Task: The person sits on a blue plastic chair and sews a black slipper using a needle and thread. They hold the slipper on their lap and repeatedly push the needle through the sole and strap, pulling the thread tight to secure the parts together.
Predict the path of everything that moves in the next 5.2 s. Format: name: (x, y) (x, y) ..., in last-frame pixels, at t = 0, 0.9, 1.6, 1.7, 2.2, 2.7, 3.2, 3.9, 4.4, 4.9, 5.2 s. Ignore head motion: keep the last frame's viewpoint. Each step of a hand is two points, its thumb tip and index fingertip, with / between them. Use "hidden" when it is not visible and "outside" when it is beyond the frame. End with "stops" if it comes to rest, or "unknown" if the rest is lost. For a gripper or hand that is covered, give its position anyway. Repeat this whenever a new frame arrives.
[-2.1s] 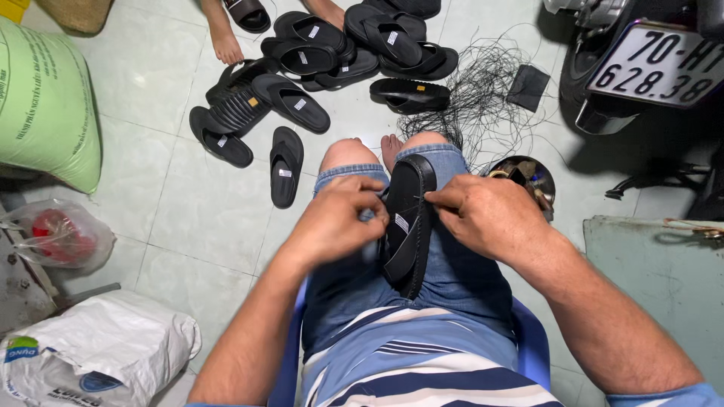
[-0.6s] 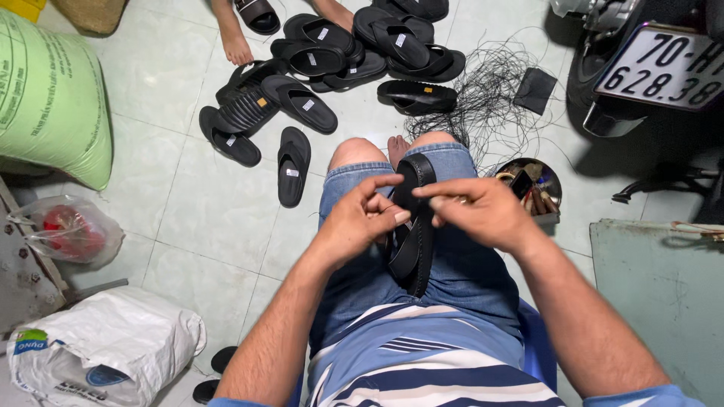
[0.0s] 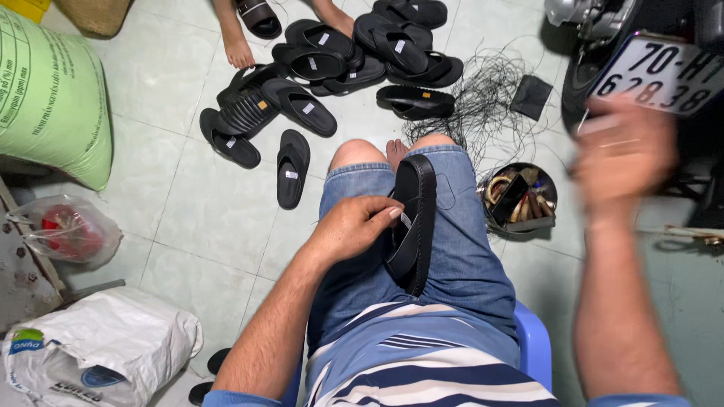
wooden-handled sewing awl: (605, 145) (472, 202) (426, 193) (427, 192) (426, 191) (426, 190) (439, 192) (459, 196) (445, 202) (574, 145) (464, 195)
left hand: (397, 211)/(403, 212) (411, 216)/(415, 178) (375, 199)/(379, 185) (409, 213)/(411, 189) (428, 197)/(428, 191) (393, 205)/(391, 205) (424, 203)/(438, 174) (410, 211)/(420, 168) (397, 205)/(398, 168) (394, 211)/(404, 206) (391, 229)/(399, 231)
right hand: (612, 120)/(608, 102) (447, 204)/(441, 201) (451, 203)/(433, 196) (454, 201)/(434, 195) (454, 198)/(435, 189) (446, 201)/(435, 193) (449, 202)/(436, 191) (440, 196)/(443, 207) (423, 208)/(411, 193) (568, 117)/(557, 114) (441, 193)/(435, 190)

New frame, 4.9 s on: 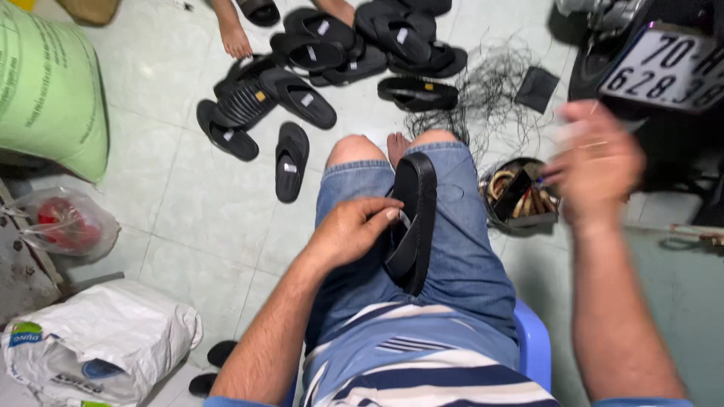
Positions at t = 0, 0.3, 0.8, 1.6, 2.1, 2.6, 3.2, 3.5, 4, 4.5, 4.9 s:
wooden-handled sewing awl: (583, 147) (465, 197) (475, 198) (427, 188) (427, 186) (427, 185) (470, 183) (494, 181) (461, 187) (665, 128) (463, 188)
black sewing thread: (450, 189) (432, 193) (434, 197) hidden hidden hidden hidden (452, 178) (418, 194) (446, 184) hidden
left hand: (393, 213)/(403, 207) (389, 238)/(397, 239) (402, 208)/(416, 187) (411, 211)/(405, 187) (428, 196)/(429, 189) (392, 209)/(387, 207) (424, 193)/(441, 172) (412, 181)/(433, 161) (401, 210)/(398, 166) (398, 191)/(404, 195) (397, 210)/(410, 210)
right hand: (577, 118)/(565, 113) (441, 194)/(436, 191) (447, 197)/(441, 198) (456, 199)/(435, 189) (455, 194)/(438, 189) (448, 197)/(436, 188) (470, 205)/(443, 190) (463, 201)/(459, 177) (444, 190)/(429, 190) (719, 71)/(715, 70) (438, 187)/(435, 185)

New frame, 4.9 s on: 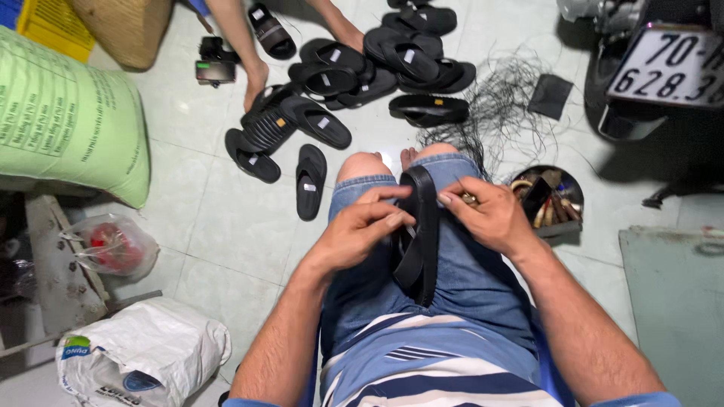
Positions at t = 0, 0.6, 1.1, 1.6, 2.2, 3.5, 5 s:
black flip-flop slipper: (417, 235) (418, 242) (411, 260) (434, 245) (416, 232) (433, 193) (436, 209)
wooden-handled sewing awl: (467, 198) (475, 199) (470, 262) (483, 244) (481, 200) hidden hidden
black sewing thread: hidden hidden hidden hidden (333, 204) (361, 225) (469, 205)
left hand: (399, 219)/(413, 219) (409, 209)/(417, 195) (419, 264)/(410, 234) (442, 253)/(433, 223) (296, 199)/(301, 201) (448, 209)/(449, 205) (430, 212)/(460, 192)
right hand: (443, 197)/(440, 195) (453, 202)/(449, 200) (441, 252)/(440, 246) (460, 243)/(460, 240) (489, 210)/(472, 186) (476, 217)/(463, 202) (522, 221)/(493, 205)

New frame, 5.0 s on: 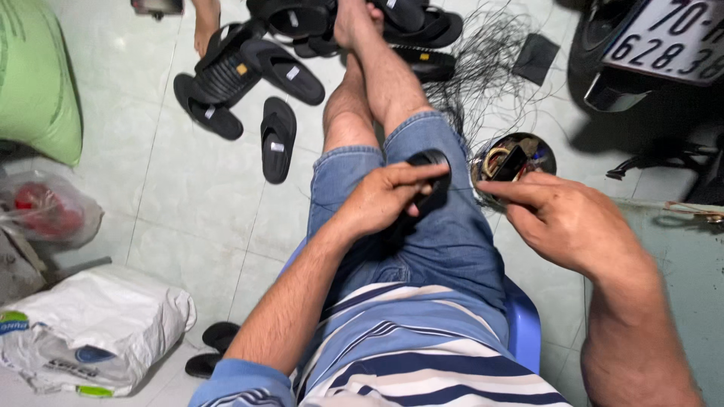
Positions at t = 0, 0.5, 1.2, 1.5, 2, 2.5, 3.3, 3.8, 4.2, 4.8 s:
black flip-flop slipper: (421, 190) (413, 190) (402, 188) (397, 206) (397, 206) (404, 199) (392, 205) (395, 187) (416, 172) (416, 191)
wooden-handled sewing awl: hidden (476, 210) (393, 203) (559, 180) (447, 201) (460, 195) (426, 191) (407, 192) (419, 189) (435, 184)
black sewing thread: (458, 187) (438, 197) hidden hidden hidden hidden hidden hidden hidden hidden
left hand: (413, 191)/(446, 170) (409, 211)/(422, 172) (398, 226)/(392, 176) (377, 190)/(382, 184) (377, 216)/(387, 211) (402, 208)/(408, 187) (259, 200)/(251, 210) (401, 203)/(400, 193) (434, 190)/(435, 184) (395, 206)/(389, 201)
right hand: (513, 205)/(482, 185) (451, 195)/(447, 194) (407, 209)/(395, 196) (581, 123)/(596, 148) (425, 203)/(426, 197) (431, 195)/(430, 192) (450, 205)/(432, 191) (433, 206)/(418, 193) (460, 195)/(445, 180) (454, 197)/(440, 187)

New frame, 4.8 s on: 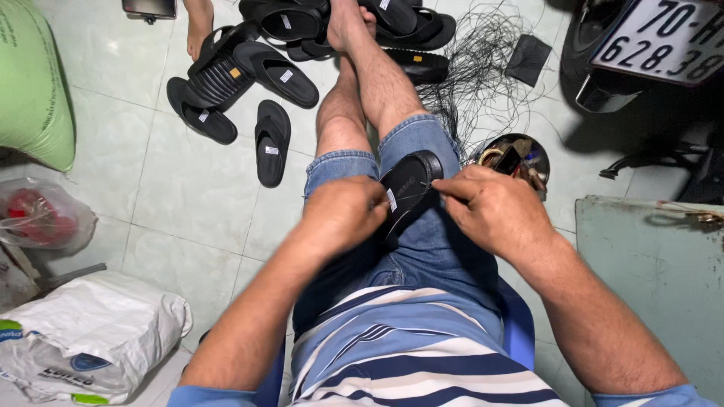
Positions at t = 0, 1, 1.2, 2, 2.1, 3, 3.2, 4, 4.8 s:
black flip-flop slipper: (408, 192) (414, 189) (409, 191) (391, 207) (388, 205) (392, 207) (401, 199) (388, 203) (392, 181)
wooden-handled sewing awl: (428, 185) (475, 195) (476, 186) (581, 153) (595, 149) (455, 200) (458, 194) (454, 186) hidden
left hand: (388, 208)/(382, 202) (408, 187)/(425, 167) (405, 210)/(416, 175) (363, 190)/(376, 173) (351, 188)/(365, 174) (376, 204)/(376, 177) (396, 193)/(401, 179) (218, 188)/(213, 192) (405, 195)/(404, 188)
right hand: (446, 198)/(432, 188) (448, 203)/(448, 180) (446, 184)/(446, 181) (439, 178)/(433, 171) (611, 95)/(613, 103) (424, 200)/(421, 195) (430, 197)/(428, 192) (460, 202)/(441, 176) (439, 189)/(421, 184)

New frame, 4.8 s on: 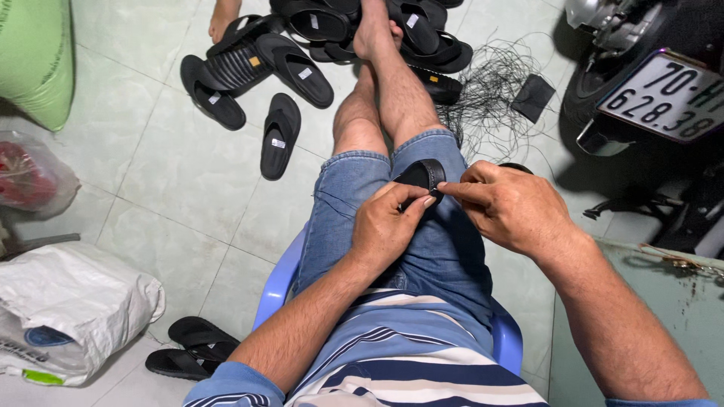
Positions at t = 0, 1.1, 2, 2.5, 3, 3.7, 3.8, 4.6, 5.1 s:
black flip-flop slipper: (419, 184) (447, 183) (426, 204) (425, 194) (423, 184) (413, 205) stops
wooden-handled sewing awl: hidden hidden (491, 191) (483, 190) (474, 194) (419, 199) (411, 199) (470, 198) (481, 197)
left hand: (429, 199)/(428, 193) (450, 201)/(462, 191) (419, 191)/(435, 176) (429, 205)/(433, 176) (432, 198)/(434, 184) (399, 217)/(398, 195) (400, 211)/(397, 186) (389, 209)/(400, 209) (422, 204)/(410, 175)
right hand: (463, 198)/(446, 192) (472, 208)/(459, 196) (461, 194)/(459, 186) (450, 187)/(451, 179) (444, 190)/(445, 189) (446, 191)/(432, 197) (434, 204)/(420, 194) (444, 192)/(440, 183) (452, 197)/(448, 190)

